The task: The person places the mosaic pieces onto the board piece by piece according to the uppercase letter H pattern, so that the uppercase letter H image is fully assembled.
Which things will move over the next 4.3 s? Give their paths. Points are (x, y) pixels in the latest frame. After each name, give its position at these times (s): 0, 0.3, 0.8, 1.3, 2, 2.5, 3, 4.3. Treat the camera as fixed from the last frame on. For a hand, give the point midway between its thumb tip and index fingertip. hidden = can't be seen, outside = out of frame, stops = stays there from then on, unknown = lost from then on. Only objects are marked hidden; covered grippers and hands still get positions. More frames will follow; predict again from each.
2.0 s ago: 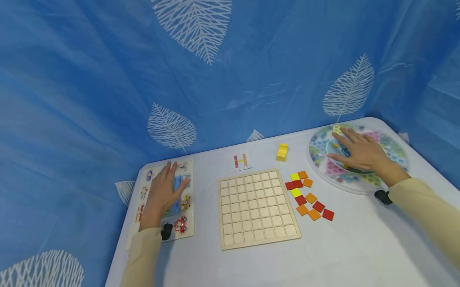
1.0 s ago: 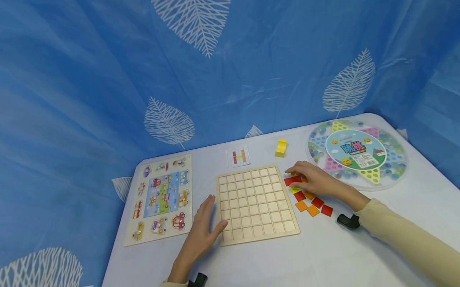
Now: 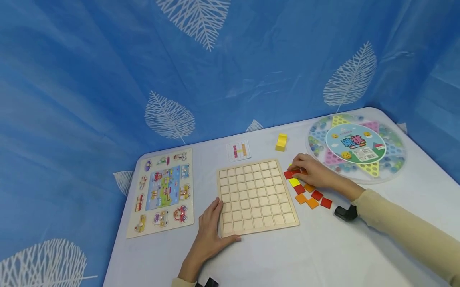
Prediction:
right hand: (293, 175) (291, 176) (291, 175) (290, 176) (290, 177) (290, 177) (289, 177) (281, 176)

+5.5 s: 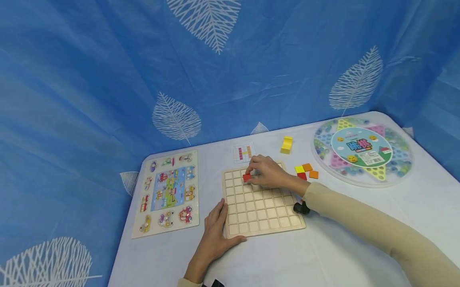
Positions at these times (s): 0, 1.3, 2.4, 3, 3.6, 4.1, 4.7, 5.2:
right hand: (249, 179) (247, 181) (247, 181) (248, 180) (278, 173) (305, 190) (310, 194) (310, 195)

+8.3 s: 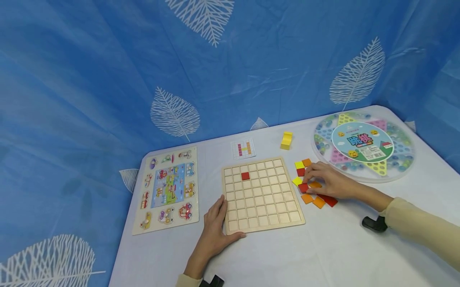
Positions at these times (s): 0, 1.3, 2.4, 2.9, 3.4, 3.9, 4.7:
red square mosaic tile: (303, 187) (257, 179) (246, 184) stops
right hand: (308, 190) (260, 181) (249, 185) stops

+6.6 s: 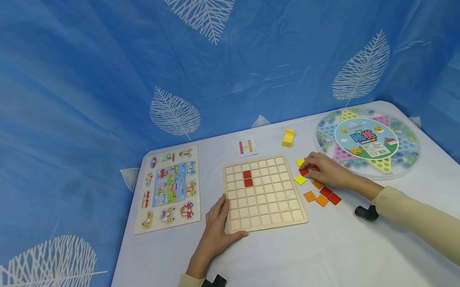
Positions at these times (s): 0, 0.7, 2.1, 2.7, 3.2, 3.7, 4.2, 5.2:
red square mosaic tile: (304, 171) (304, 171) (303, 171) (302, 171) (286, 174) (256, 184) (251, 192) (249, 192)
right hand: (305, 173) (305, 173) (304, 173) (303, 173) (287, 177) (257, 187) (251, 194) (249, 194)

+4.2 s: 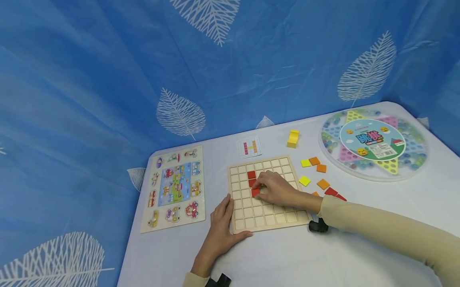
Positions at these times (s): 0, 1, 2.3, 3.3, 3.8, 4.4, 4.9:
right hand: (255, 194) (254, 194) (254, 195) (311, 184) (331, 195) stops

